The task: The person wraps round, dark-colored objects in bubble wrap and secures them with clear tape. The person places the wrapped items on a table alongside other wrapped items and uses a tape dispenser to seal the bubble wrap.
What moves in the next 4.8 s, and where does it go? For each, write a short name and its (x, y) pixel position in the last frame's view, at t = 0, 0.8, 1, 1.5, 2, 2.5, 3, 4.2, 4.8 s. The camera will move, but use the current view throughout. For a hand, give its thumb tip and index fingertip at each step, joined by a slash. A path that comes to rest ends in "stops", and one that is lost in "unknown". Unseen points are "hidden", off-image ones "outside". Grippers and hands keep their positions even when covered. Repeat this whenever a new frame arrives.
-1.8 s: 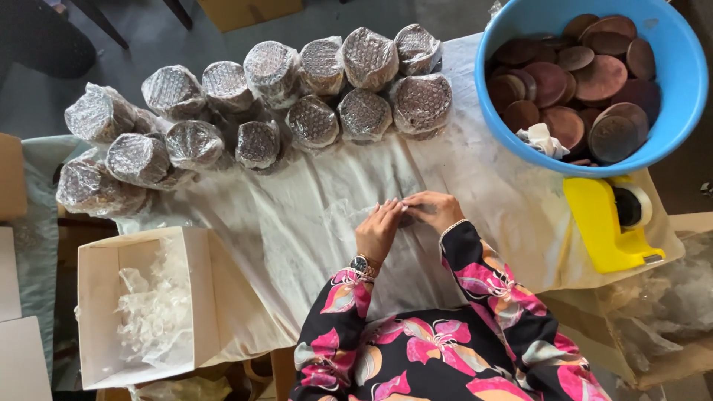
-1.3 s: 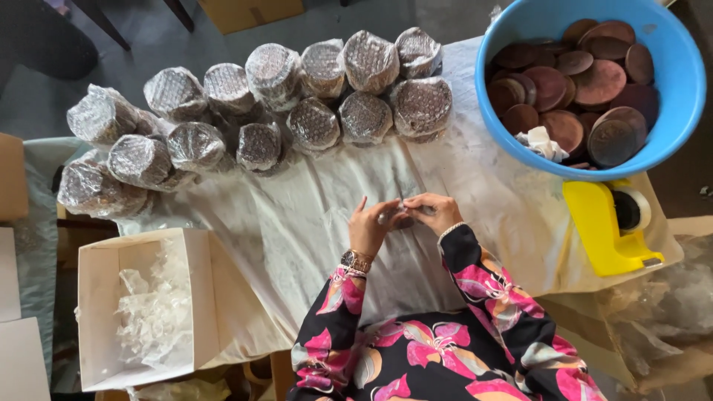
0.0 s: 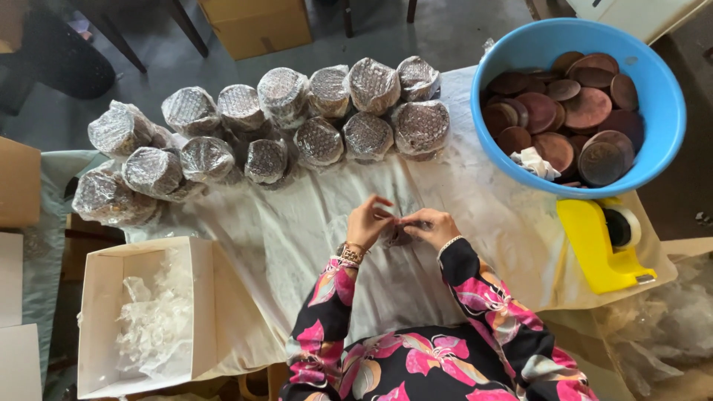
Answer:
dark round disc in bubble wrap: (394, 233) (398, 234) (398, 237) (393, 237) (397, 232) (398, 232) (394, 236) (399, 236) (398, 217)
left hand: (393, 217)/(388, 205) (394, 228)/(391, 224) (393, 232)/(392, 229) (395, 227)/(394, 222) (393, 219)/(389, 220) (392, 218)/(392, 214) (392, 221)/(379, 211) (398, 248)/(396, 217) (392, 235)/(382, 210)
right hand: (407, 229)/(405, 217) (404, 235)/(405, 216) (405, 234)/(402, 224) (404, 231)/(403, 223) (403, 234)/(400, 211) (403, 234)/(402, 211) (402, 236)/(399, 219) (405, 228)/(405, 218) (551, 228)/(551, 224)

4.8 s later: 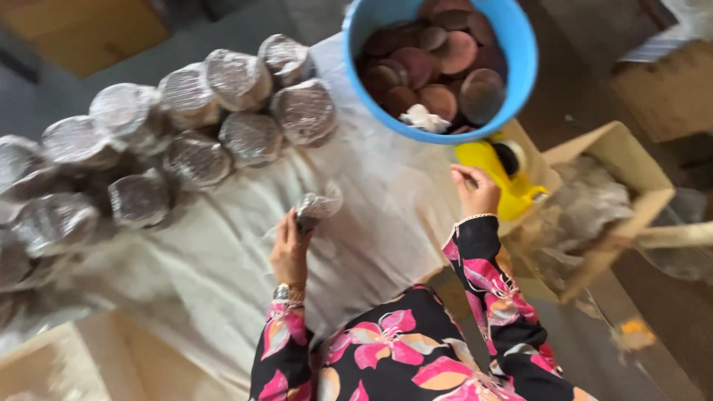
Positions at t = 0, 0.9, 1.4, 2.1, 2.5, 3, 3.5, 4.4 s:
strip of clear tape: hidden (523, 185) (528, 193) (529, 207) (533, 206) (438, 206) (314, 206) (311, 207)
right hand: (455, 173)/(455, 169) (528, 190)/(532, 190) (536, 193)/(550, 191) (533, 209)/(545, 207) (531, 209)/(545, 204) (507, 179)/(519, 179) (311, 209)/(323, 198) (310, 210)/(318, 199)

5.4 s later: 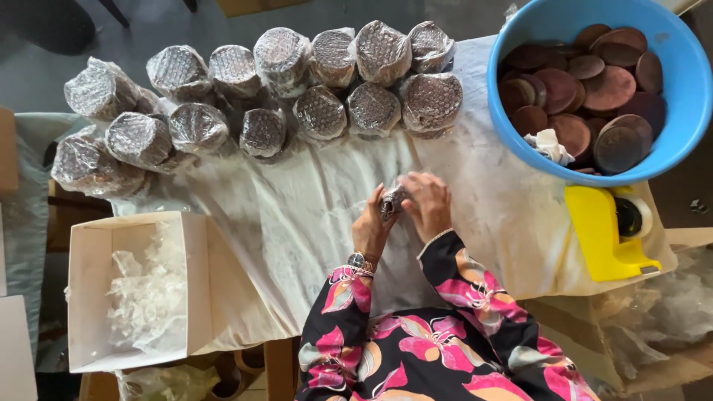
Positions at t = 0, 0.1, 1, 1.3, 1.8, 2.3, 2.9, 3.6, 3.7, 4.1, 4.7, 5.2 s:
dark round disc in bubble wrap: (392, 202) (390, 203) (401, 198) (393, 195) (413, 204) (418, 217) (409, 217) (402, 224) (399, 223) (405, 222) stops
left hand: (399, 214)/(377, 185) (398, 212)/(378, 185) (398, 216)/(380, 188) (395, 214)/(366, 186) (420, 241)/(425, 212) outside (496, 379)/(523, 357) (393, 241)/(391, 229) (386, 255)/(370, 231) (383, 271)/(370, 258) (390, 268)/(377, 253) (393, 262)/(391, 260)
right hand: (401, 200)/(403, 178) (395, 206)/(394, 187) (430, 186)/(419, 171) (434, 198)/(437, 193) (426, 200)/(433, 197) (435, 210)/(439, 203) (424, 215)/(432, 199) (422, 216)/(430, 204) (419, 227)/(434, 212) (412, 258)/(429, 244) (408, 257)/(414, 254) (404, 265)/(416, 247)

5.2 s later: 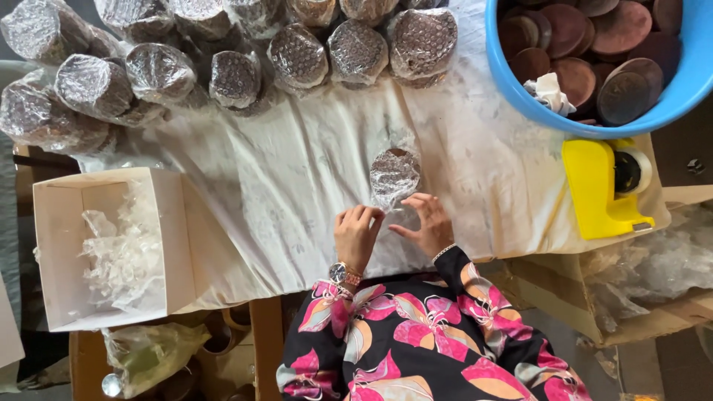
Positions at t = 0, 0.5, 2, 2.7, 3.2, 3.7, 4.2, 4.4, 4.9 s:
left hand: (382, 217)/(380, 215) (370, 224)/(370, 218) (378, 223)/(380, 214) (323, 218)/(323, 207) (375, 223)/(386, 211) (390, 213)/(397, 205) (397, 197)/(391, 170) (401, 191)/(392, 161) (399, 188)/(388, 161)
right hand: (394, 220)/(407, 201) (419, 203)/(412, 195) (416, 216)/(411, 201) (410, 208)/(410, 207) (410, 203)/(411, 202) (412, 201)/(410, 197) (410, 200)/(411, 196) (411, 199)/(414, 192) (404, 207)/(415, 191)

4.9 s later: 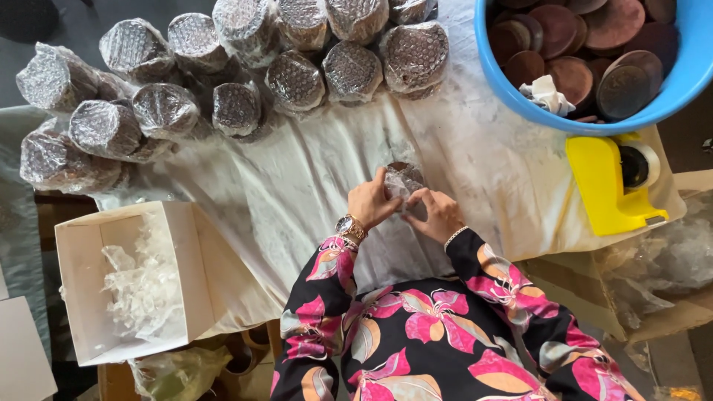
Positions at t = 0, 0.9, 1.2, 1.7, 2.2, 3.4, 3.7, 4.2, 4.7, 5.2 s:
left hand: (399, 198)/(386, 173) (403, 204)/(391, 187) (413, 198)/(400, 190) (415, 192)/(413, 190) (391, 171)/(389, 165) (395, 196)/(410, 180) (396, 192)/(406, 173) (399, 196)/(401, 187) (401, 183)/(389, 169) (395, 189)/(382, 182)
right hand: (405, 216)/(414, 200) (417, 198)/(420, 192) (415, 197)/(418, 190) (408, 208)/(412, 189) (401, 201)/(410, 191) (404, 192)/(423, 176) (403, 193)/(421, 181) (406, 190)/(414, 178) (403, 190)/(410, 183) (405, 188)/(408, 185)

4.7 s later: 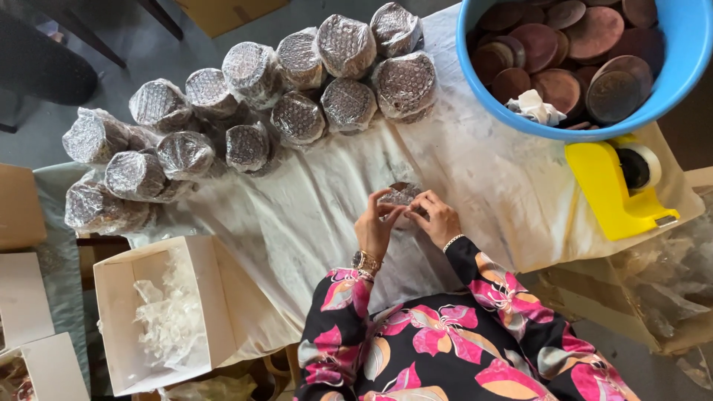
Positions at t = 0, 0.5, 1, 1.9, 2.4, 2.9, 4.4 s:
left hand: (403, 207)/(391, 195) (399, 213)/(386, 208) (404, 218)/(397, 205) (409, 220)/(403, 214) (406, 217)/(403, 203) (403, 224)/(412, 208) (411, 212)/(401, 211)
right hand: (406, 213)/(414, 207) (408, 211)/(412, 209) (408, 210)/(407, 207) (422, 217)/(425, 213) (415, 224)/(420, 216) (415, 219)/(421, 212) (411, 218)/(416, 210)

